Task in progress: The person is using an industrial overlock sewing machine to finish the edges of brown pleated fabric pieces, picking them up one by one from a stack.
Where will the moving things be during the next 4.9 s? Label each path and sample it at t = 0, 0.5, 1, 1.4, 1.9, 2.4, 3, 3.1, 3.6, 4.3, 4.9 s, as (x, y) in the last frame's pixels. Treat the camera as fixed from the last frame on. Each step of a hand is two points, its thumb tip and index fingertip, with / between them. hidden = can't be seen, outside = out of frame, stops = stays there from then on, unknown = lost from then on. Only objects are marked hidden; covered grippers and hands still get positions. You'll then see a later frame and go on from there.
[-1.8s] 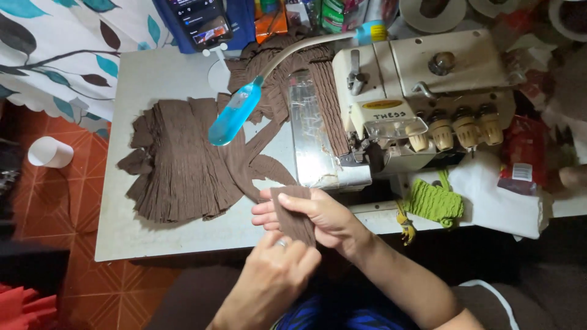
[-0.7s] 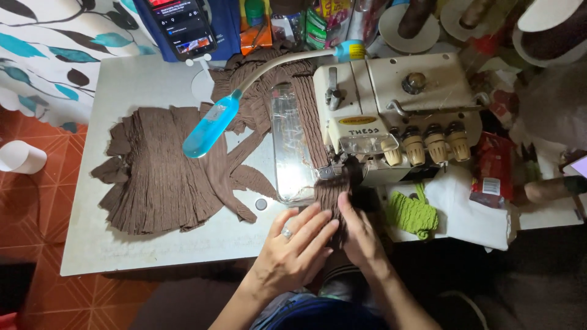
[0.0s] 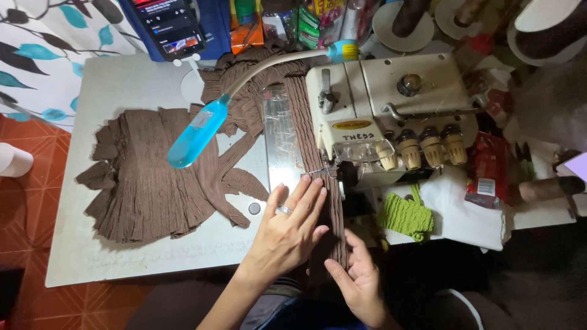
brown pleated fabric strip: (330, 225) (323, 212) (316, 186) (302, 152) (285, 117) stops
brown pleated fabric strip: (209, 179) (209, 179) (209, 179) (209, 179) (209, 179) (209, 179) (245, 248) (254, 263) (319, 229) (320, 217) (317, 207)
left hand: (326, 225)/(324, 192) (326, 212)/(318, 163) (314, 160)/(299, 112) (299, 116)/(277, 81) (173, 159)/(178, 149) (268, 244)/(227, 229) (284, 302)/(302, 293) (299, 309)/(316, 297) (332, 207)/(321, 205) (313, 176)/(296, 182) (319, 207)/(315, 188)
right hand: (327, 262)/(335, 232) (328, 262)/(332, 233) (328, 245)/(333, 218) (324, 210)/(322, 188) (324, 210)/(325, 180) (318, 254)/(309, 240) (306, 296)/(276, 266) (330, 297)/(288, 274) (317, 259)/(326, 222) (323, 247)/(323, 239) (323, 253)/(333, 223)

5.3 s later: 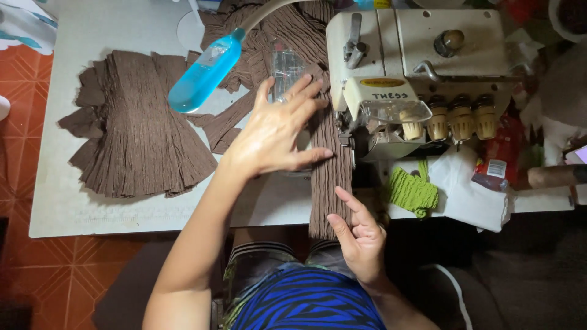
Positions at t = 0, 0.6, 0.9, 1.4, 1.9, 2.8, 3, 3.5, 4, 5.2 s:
brown pleated fabric strip: (330, 165) (320, 108) (313, 75) stops
brown pleated fabric strip: hidden hidden hidden hidden (155, 152) (282, 224) (310, 239) (302, 250) (323, 239) (339, 215)
left hand: (332, 155)/(320, 107) (319, 82)/(302, 46) (268, 71)/(246, 42) (163, 194)/(167, 178) (154, 189)/(142, 192) (315, 293)/(301, 299) (320, 308)/(305, 289) (297, 259)/(286, 259) (325, 237)/(319, 235) (345, 218)/(358, 212)
right hand: (332, 216)/(339, 189) (340, 179)/(339, 155) (334, 182)/(338, 151) (323, 219)/(316, 202) (325, 228)/(318, 214) (254, 162)/(237, 141) (301, 198)/(285, 180) (327, 260)/(310, 250) (313, 262)/(317, 232) (329, 227)/(336, 216)

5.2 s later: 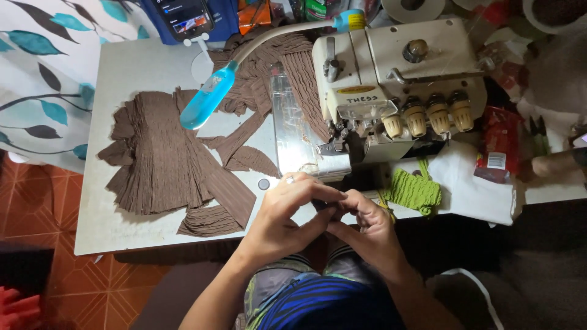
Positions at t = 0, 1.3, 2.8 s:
brown pleated fabric strip: (332, 209) (338, 191) (332, 186)
left hand: (333, 208)/(342, 201) (313, 174)/(312, 177) (335, 147)/(319, 144)
right hand: (328, 223)/(334, 213) (355, 207)/(358, 205) (338, 216)/(353, 180)

